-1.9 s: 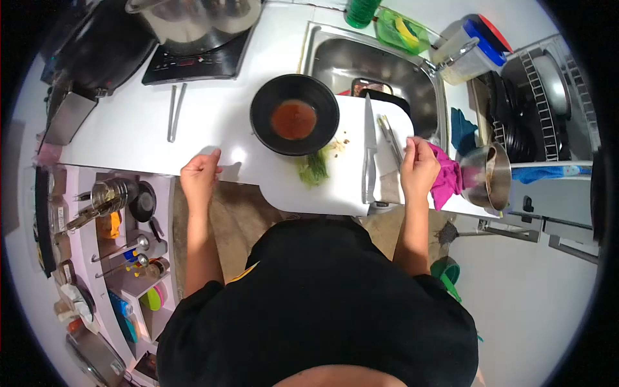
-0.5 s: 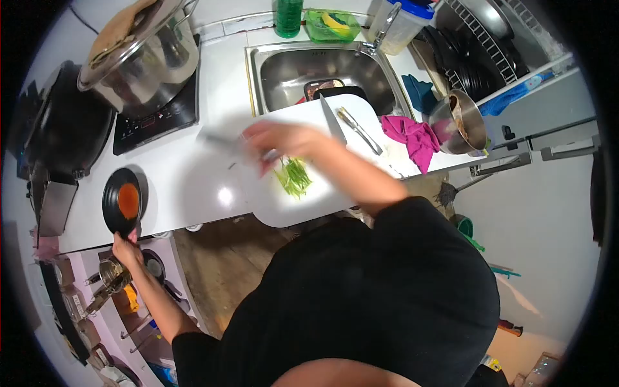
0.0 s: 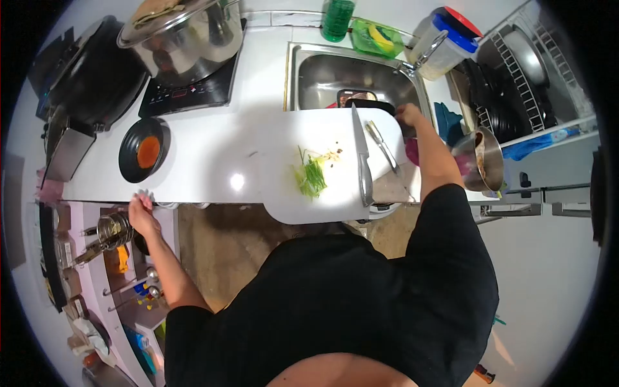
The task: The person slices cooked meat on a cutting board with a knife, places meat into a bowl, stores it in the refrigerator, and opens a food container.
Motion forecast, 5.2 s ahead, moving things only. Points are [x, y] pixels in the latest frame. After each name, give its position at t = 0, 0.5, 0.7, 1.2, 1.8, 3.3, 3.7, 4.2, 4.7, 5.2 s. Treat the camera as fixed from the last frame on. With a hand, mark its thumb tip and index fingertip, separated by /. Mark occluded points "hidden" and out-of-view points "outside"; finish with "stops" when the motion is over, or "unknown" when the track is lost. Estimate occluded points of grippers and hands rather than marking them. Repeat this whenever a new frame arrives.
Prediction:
large steel kitchen knife: [362, 155] [362, 155] [362, 155] [362, 155] [362, 155] [397, 166] [404, 174] [414, 177] [404, 180] [419, 182]
browned chunk of cooked meat: hidden hidden hidden hidden hidden [492, 174] [492, 174] [480, 180] [520, 164] [418, 159]
left hand: [134, 196]/[140, 191] [282, 228]/[286, 225] [284, 213]/[293, 217] [277, 220]/[282, 231] [234, 195]/[239, 206] [492, 158]/[495, 160] [490, 167]/[497, 165] [474, 178]/[485, 170] [509, 175]/[520, 155] [414, 174]/[403, 147]
right hand: [396, 122]/[397, 119] [420, 139]/[420, 137] [397, 166]/[397, 162] [391, 158]/[399, 157] [389, 158]/[394, 155] [415, 195]/[413, 187] [423, 201]/[419, 193] [431, 200]/[428, 193] [421, 204]/[417, 198] [435, 198]/[427, 199]

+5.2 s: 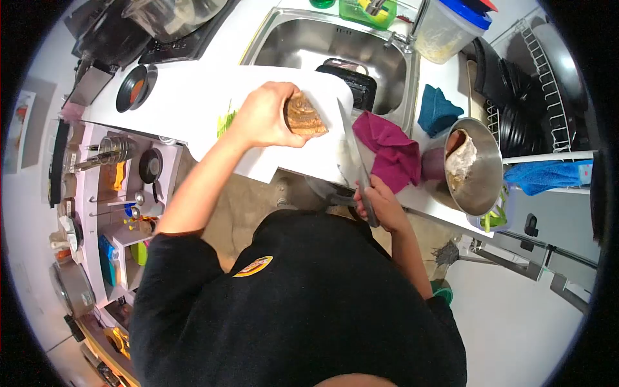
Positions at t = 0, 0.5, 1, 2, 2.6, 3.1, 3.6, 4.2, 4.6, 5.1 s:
large steel kitchen knife: [357, 163] [331, 138] [352, 136] [348, 142] [343, 157] [328, 155] [330, 152] [312, 144] [311, 142] [321, 145]
browned chunk of cooked meat: [304, 115] [301, 110] [291, 105] [284, 123] [280, 111] [279, 114] [280, 113] [272, 106] [272, 105] [281, 106]
left hand: [305, 136]/[298, 101] [304, 131]/[297, 92] [256, 96]/[253, 67] [294, 144]/[280, 111] [281, 132]/[285, 102] [278, 131]/[287, 102] [279, 130]/[293, 102] [280, 126]/[276, 91] [279, 124]/[272, 90] [281, 122]/[287, 86]
right hand: [368, 188]/[359, 186] [341, 164]/[349, 161] [361, 161]/[367, 158] [358, 171]/[364, 168] [363, 184]/[365, 163] [362, 185]/[356, 162] [361, 182]/[357, 158] [340, 175]/[337, 153] [335, 174]/[334, 151] [344, 178]/[345, 155]

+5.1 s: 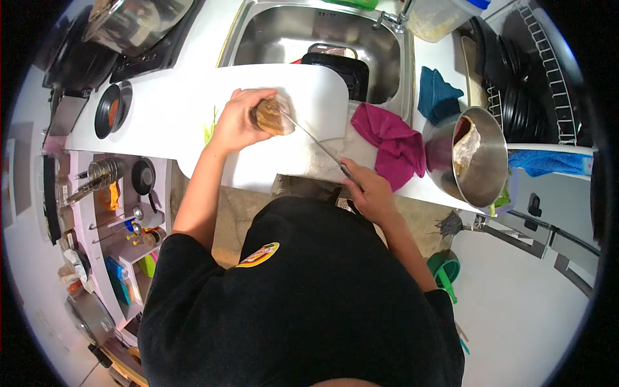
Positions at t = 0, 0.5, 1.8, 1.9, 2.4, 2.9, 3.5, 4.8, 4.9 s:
large steel kitchen knife: [319, 145] [353, 144] [305, 104] [294, 130] stops
left hand: [275, 131]/[275, 89] [287, 139]/[292, 103] [283, 132]/[275, 103] [283, 131]/[273, 102] [280, 123]/[270, 105] [282, 128]/[264, 105] stops
right hand: [349, 181]/[347, 158] [369, 183]/[372, 166] [323, 121]/[332, 115] [293, 107]/[300, 104] [277, 106]/[284, 102] [296, 105]/[299, 102] [275, 106]/[296, 101] [286, 99]/[289, 96] [279, 102]/[281, 97]

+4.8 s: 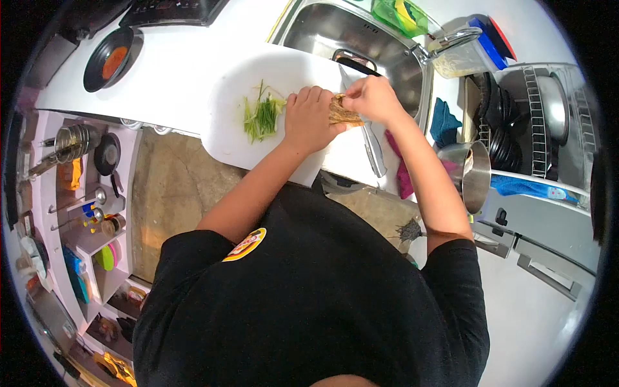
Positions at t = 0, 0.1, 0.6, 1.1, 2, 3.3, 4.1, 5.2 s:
large steel kitchen knife: [366, 128] [366, 128] [366, 128] [366, 128] [366, 128] [409, 133] [399, 128] [379, 139]
browned chunk of cooked meat: [340, 109] [338, 110] [336, 116] [341, 111] [342, 111] [350, 130] [354, 121] [350, 114]
left hand: [346, 126]/[333, 101] [347, 126]/[334, 101] [346, 127]/[332, 104] [345, 127]/[333, 99] [347, 127]/[334, 99] [346, 140]/[354, 112] [351, 133]/[358, 102] [352, 117]/[347, 100]
right hand: [353, 100]/[354, 97] [349, 100]/[349, 96] [342, 103]/[342, 100] [354, 100]/[354, 94] [353, 104]/[348, 101] [379, 137]/[380, 147] [385, 158]/[395, 149] [392, 182]/[396, 178]

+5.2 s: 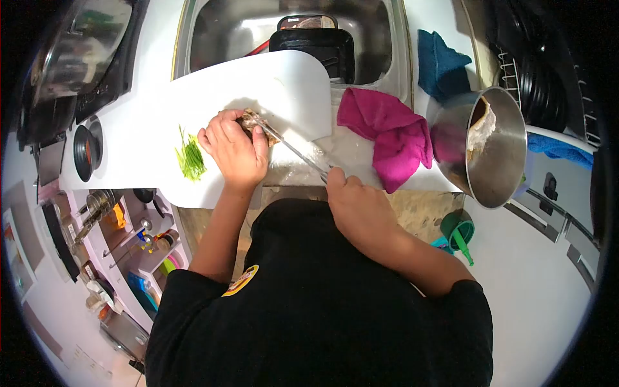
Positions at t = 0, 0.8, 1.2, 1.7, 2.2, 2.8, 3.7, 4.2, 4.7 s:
large steel kitchen knife: [293, 149] [289, 142] [281, 136] [290, 142] [268, 125] [299, 144] [285, 145] [287, 143] [281, 141]
right hand: [342, 191]/[345, 187] [335, 182]/[338, 176] [322, 171]/[324, 165] [327, 178]/[329, 171] [307, 162]/[311, 153] [339, 181]/[342, 174] [330, 179]/[329, 173] [322, 178]/[328, 168] [315, 170]/[315, 164]

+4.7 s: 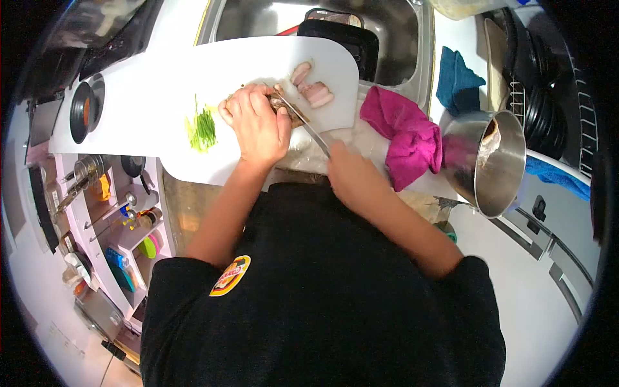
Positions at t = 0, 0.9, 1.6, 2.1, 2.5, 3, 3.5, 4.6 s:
large steel kitchen knife: [305, 124] [296, 109] [326, 114] [333, 124] [308, 134] [306, 132] [304, 129] [292, 113]
browned chunk of cooked meat: [281, 106] [278, 104] [266, 111] [273, 116] [276, 110] stops
pale slices of cooked meat: [312, 88] [312, 88] [327, 94] [323, 93] stops
left hand: [284, 111]/[271, 90] [283, 112]/[275, 92] [301, 108]/[312, 86] [263, 107]/[260, 95] [274, 102]/[267, 93] stops
right hand: [334, 158]/[335, 152] [331, 128]/[335, 123] [347, 145]/[355, 140] [358, 165]/[368, 160] [345, 181]/[350, 175] [346, 182]/[350, 179] [347, 180]/[351, 176] [328, 154]/[332, 146]

